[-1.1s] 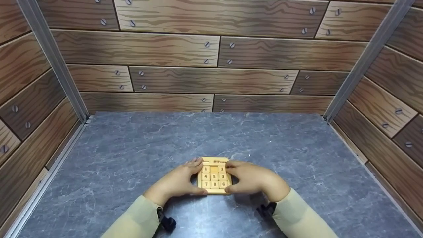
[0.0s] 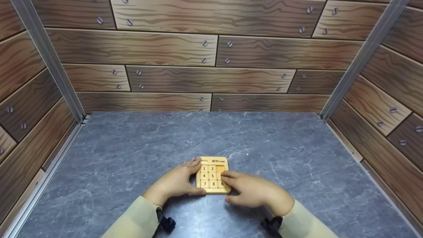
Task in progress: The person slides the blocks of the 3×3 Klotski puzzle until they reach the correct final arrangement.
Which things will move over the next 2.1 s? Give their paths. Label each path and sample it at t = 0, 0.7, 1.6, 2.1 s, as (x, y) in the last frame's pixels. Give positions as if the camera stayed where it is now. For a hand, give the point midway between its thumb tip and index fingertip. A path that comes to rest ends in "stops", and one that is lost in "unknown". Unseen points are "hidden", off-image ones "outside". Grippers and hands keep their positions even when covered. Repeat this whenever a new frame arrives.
right hand: (228, 188) (226, 185) (227, 204) (227, 197)

